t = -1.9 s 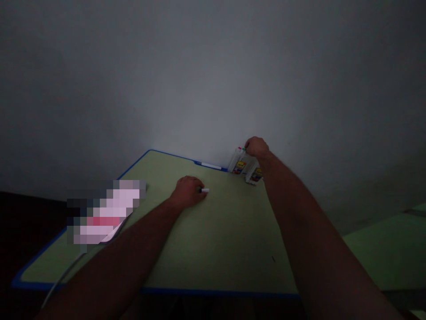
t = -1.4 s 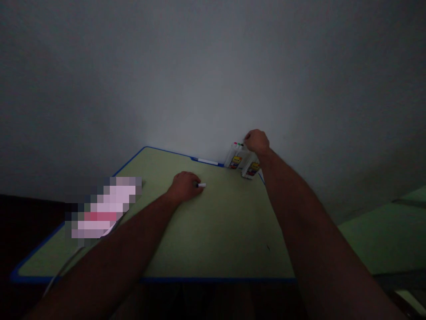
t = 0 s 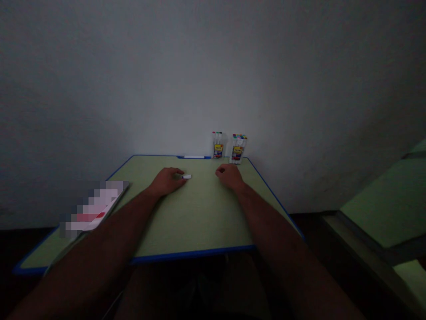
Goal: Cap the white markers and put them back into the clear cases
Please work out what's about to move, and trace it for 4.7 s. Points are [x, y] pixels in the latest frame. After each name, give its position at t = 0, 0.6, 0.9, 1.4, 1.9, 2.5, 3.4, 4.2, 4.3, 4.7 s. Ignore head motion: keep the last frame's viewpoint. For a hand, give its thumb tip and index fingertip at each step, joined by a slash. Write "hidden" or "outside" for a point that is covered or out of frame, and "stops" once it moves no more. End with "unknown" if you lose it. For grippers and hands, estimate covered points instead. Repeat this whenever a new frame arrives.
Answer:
white marker with purple end: [194, 156] [194, 156] [194, 156] [194, 156] [192, 157] [192, 158] [195, 165] [212, 165] [212, 165] [211, 170]
right hand: [218, 172]/[217, 173] [213, 167]/[211, 165] [207, 160]/[204, 157] [198, 161]/[196, 156] [198, 161]/[197, 158] [199, 161]/[196, 158] [202, 166]/[202, 166] [213, 169]/[214, 168] [212, 169]/[213, 168] [209, 172]/[212, 169]

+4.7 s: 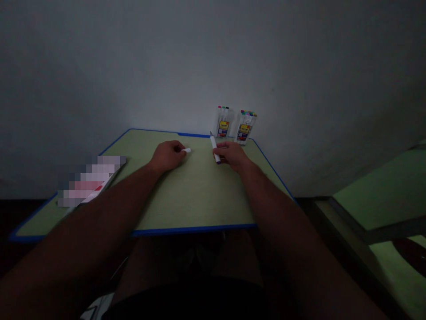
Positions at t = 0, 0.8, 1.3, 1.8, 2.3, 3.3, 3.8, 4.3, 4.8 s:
white marker with purple end: [215, 148] [216, 150] [216, 150] [216, 151] [214, 152] [213, 152] [208, 151] [206, 152] [204, 154]
right hand: [212, 151]/[215, 147] [211, 150]/[214, 150] [211, 148]/[215, 152] [210, 148]/[215, 151] [209, 150]/[211, 152] [208, 151]/[211, 153] [209, 153]/[213, 154] [210, 154]/[213, 155] [209, 156]/[211, 158]

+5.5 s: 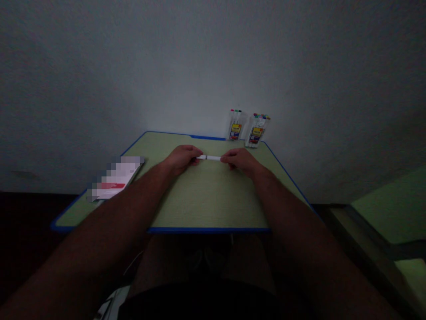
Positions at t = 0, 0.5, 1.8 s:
left hand: [201, 154]/[202, 155] [204, 155]/[202, 155] [209, 161]/[207, 159]

